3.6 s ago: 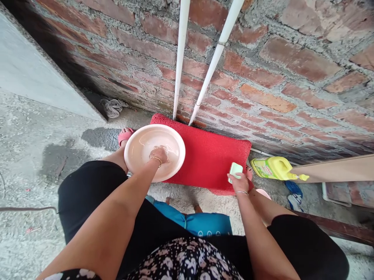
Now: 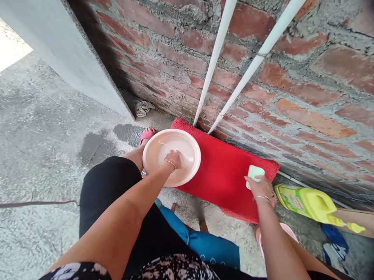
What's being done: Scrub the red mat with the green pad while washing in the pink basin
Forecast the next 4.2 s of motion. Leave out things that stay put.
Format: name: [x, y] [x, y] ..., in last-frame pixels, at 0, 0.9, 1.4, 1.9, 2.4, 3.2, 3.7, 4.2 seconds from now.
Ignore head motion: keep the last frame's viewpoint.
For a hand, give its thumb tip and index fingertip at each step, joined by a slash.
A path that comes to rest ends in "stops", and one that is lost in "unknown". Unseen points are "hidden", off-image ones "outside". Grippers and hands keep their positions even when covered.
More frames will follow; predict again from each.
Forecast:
light green scrub brush: [255, 176] [263, 177] [210, 141] [246, 158] [238, 166] [255, 183] [216, 171] [233, 180]
right hand: [246, 176]/[254, 177] [255, 178]/[262, 178] [204, 148]/[209, 144] [239, 160]/[245, 159] [231, 169]/[237, 168] [246, 184]/[253, 184] [210, 176]/[215, 173] [226, 184]/[232, 182]

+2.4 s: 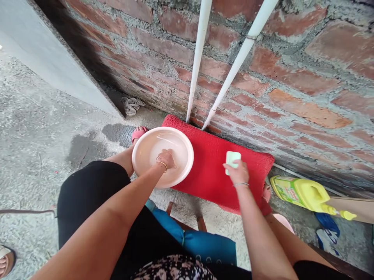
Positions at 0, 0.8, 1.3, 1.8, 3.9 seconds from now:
light green scrub brush: [233, 162] [250, 177] [210, 168] [228, 176] [198, 184]
right hand: [225, 165]/[232, 163] [242, 179]/[248, 179] [205, 173]/[210, 170] [222, 181]/[227, 178] [195, 194]/[200, 189]

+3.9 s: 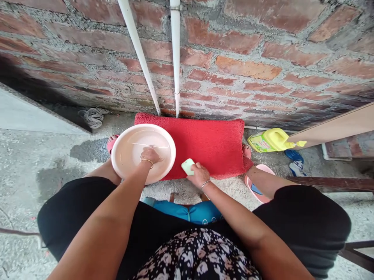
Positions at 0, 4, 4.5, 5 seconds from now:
light green scrub brush: [189, 167] [189, 139] [203, 138] [215, 138]
right hand: [189, 177]/[192, 170] [188, 148]/[191, 141] unknown

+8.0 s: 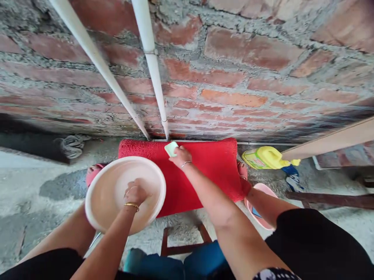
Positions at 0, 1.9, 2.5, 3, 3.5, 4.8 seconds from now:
light green scrub brush: [172, 149] [179, 160] [231, 156] [174, 178] [213, 173] [204, 182]
right hand: [171, 159]/[174, 154] [179, 171]/[181, 170] [227, 164]/[233, 159] [170, 187]/[175, 183] [209, 180]/[213, 177] [198, 189]/[204, 186]

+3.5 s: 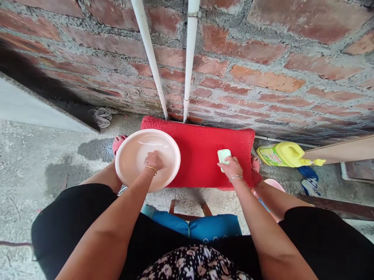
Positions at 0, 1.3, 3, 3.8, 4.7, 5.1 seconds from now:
light green scrub brush: [224, 158] [214, 164] [214, 186] [213, 186] stops
right hand: [219, 164]/[223, 162] [208, 169]/[213, 168] [219, 181]/[207, 179] [216, 181]/[210, 178] [217, 179]/[209, 174] [216, 179]/[209, 172]

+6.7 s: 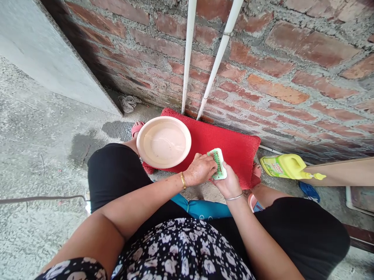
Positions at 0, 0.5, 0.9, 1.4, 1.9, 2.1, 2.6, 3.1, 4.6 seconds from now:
light green scrub brush: [217, 164] [216, 163] [217, 150] [231, 155] [206, 148] [202, 145] [213, 151] [217, 154] [235, 165]
left hand: [216, 169]/[213, 173] [193, 146]/[194, 150] [168, 144]/[170, 143] [169, 142]/[168, 137] [164, 144]/[164, 142] [169, 148]/[166, 142] [172, 141]/[171, 139] [174, 141]/[173, 141] [174, 140]/[176, 141]
right hand: [221, 161]/[214, 155] [220, 158]/[213, 157] [212, 151]/[216, 151] [224, 158]/[230, 156] [202, 154]/[205, 150] [199, 151]/[202, 147] [208, 156]/[213, 151] [211, 159]/[216, 155] [228, 166]/[234, 166]

